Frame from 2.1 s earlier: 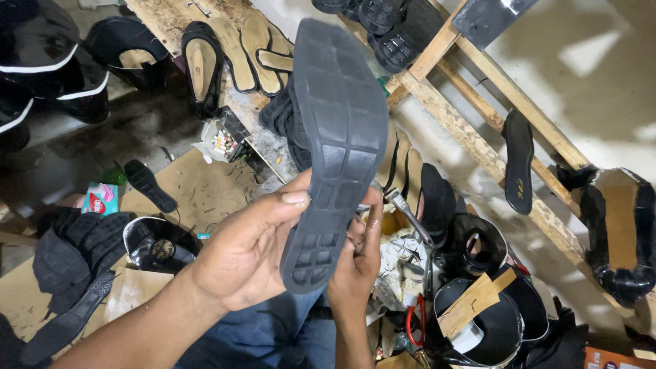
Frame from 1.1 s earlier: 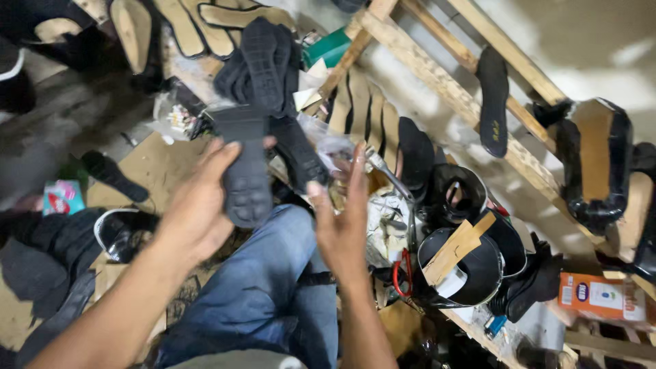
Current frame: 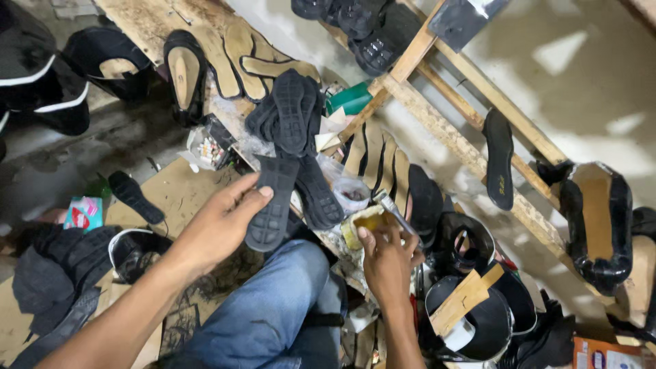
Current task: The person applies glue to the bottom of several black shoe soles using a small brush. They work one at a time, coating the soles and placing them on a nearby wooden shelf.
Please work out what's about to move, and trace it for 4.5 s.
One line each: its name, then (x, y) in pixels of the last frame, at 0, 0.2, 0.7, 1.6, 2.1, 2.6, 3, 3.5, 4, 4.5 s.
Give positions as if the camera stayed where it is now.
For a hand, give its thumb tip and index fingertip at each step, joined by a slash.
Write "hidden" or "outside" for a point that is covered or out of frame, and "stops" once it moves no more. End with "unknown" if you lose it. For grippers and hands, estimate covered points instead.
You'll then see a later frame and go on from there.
black rubber shoe sole: (273, 200) (281, 199) (285, 209) (263, 185) (229, 159) (227, 229) (245, 222) (230, 220) (246, 252) (268, 269)
left hand: (268, 196)/(275, 180) (276, 198)/(282, 175) (278, 207)/(277, 180) (256, 197)/(253, 165) (262, 199)/(235, 150) (247, 201)/(227, 146) (258, 234)/(263, 190) (229, 220)/(230, 193) (246, 244)/(253, 202) (270, 262)/(293, 212)
right hand: (362, 235)/(367, 241) (366, 229)/(353, 231) (325, 236)/(305, 216) (309, 228)/(289, 219) (305, 248)/(287, 228) (253, 253)/(303, 190) (293, 227)/(297, 188) (357, 229)/(368, 208) (364, 222)/(365, 221) (340, 234)/(310, 211)

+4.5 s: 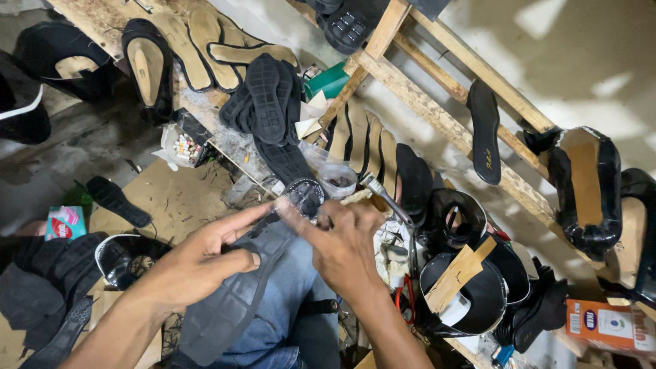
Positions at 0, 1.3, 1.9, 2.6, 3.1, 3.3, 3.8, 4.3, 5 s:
black rubber shoe sole: (251, 269) (251, 214) (270, 236) (265, 229) (255, 224) (244, 206) (226, 189) (205, 190) (189, 186)
left hand: (252, 261)/(274, 206) (252, 232)/(259, 199) (264, 256)/(276, 215) (266, 257)/(277, 212) (258, 242)/(265, 197) (255, 240)/(258, 194) (244, 224)/(232, 166) (232, 208)/(186, 175) (190, 181)/(157, 134)
right hand: (324, 225)/(289, 204) (341, 212)/(355, 211) (325, 217)/(305, 202) (324, 225)/(304, 207) (312, 239)/(288, 224) (317, 233)/(289, 224) (312, 249)/(282, 238) (291, 260)/(265, 237) (335, 231)/(350, 223)

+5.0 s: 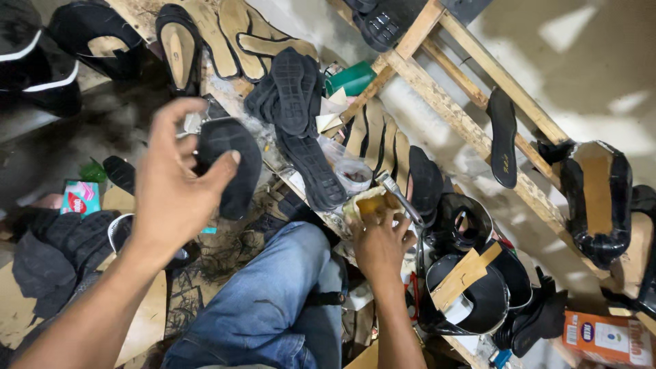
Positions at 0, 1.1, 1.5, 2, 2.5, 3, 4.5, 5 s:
black rubber shoe sole: (230, 164) (266, 211) (261, 202) (263, 206) (261, 194) (259, 213) (277, 230) (238, 193)
left hand: (231, 159)/(204, 112) (270, 205)/(284, 169) (262, 191)/(266, 158) (261, 204)/(267, 150) (254, 195)/(253, 141) (252, 208)/(254, 166) (248, 179)/(267, 165) (182, 137)/(246, 128)
right hand: (351, 222)/(365, 216) (321, 211)/(304, 173) (305, 234)/(277, 224) (314, 218)/(285, 220) (309, 220)/(274, 228) (358, 190)/(351, 159) (337, 218)/(288, 192) (279, 257)/(283, 191)

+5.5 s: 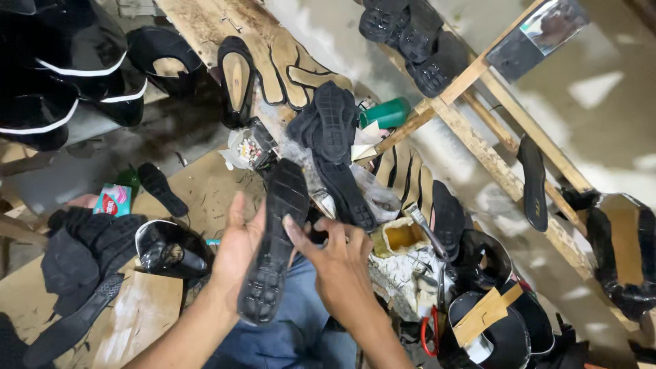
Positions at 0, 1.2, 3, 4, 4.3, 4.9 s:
black rubber shoe sole: (275, 241) (109, 146) hidden hidden hidden hidden
left hand: (238, 189)/(288, 181) outside/(85, 59) outside (327, 159)/(317, 149) (259, 234)/(252, 219) (133, 345)/(136, 324)
right hand: (330, 265)/(290, 231) (178, 271)/(130, 254) (371, 269)/(389, 251) (381, 250)/(397, 226) (405, 315)/(439, 289) outside

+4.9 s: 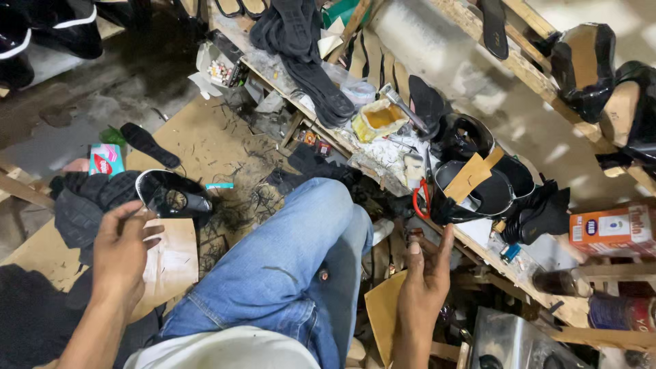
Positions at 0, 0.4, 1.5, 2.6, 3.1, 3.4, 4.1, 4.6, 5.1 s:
left hand: (145, 202)/(144, 191) (170, 201)/(174, 190) (343, 282)/(336, 279) (408, 147)/(424, 140) (434, 157)/(451, 149) (422, 166)/(445, 147) (383, 159)/(390, 137) (174, 210)/(181, 203) (248, 168)/(254, 161)
right hand: (415, 247)/(449, 229) (417, 257)/(453, 238) (414, 276)/(450, 261) (407, 272)/(442, 260) (408, 315)/(441, 302) (397, 309)/(427, 291) (376, 282)/(412, 263) (358, 242)/(388, 226) (349, 228)/(378, 207)

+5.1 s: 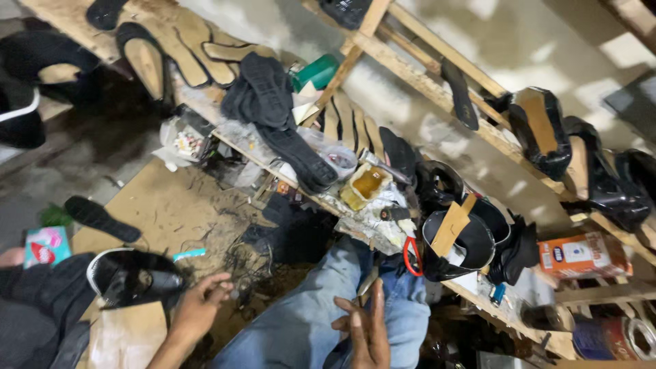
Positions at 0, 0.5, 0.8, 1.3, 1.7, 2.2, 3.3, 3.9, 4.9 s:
black rubber shoe sole: (299, 158) (299, 158) (299, 158) (299, 158) (297, 157) (281, 191) (284, 165) (256, 222) (258, 214)
left hand: (239, 267)/(244, 255) (247, 240)/(254, 231) (269, 217)/(277, 210) (317, 159)/(310, 145) (295, 141)/(297, 150) (294, 172)/(300, 165) (279, 147)/(286, 114) (261, 188)/(264, 181) (275, 196)/(280, 185)
right hand: (356, 314)/(381, 285) (339, 206)/(362, 168) (310, 169)/(313, 130) (318, 173)/(320, 140) (315, 177)/(331, 148) (327, 220)/(347, 187) (357, 211)/(373, 179) (376, 188)/(398, 168) (364, 183)/(369, 189)

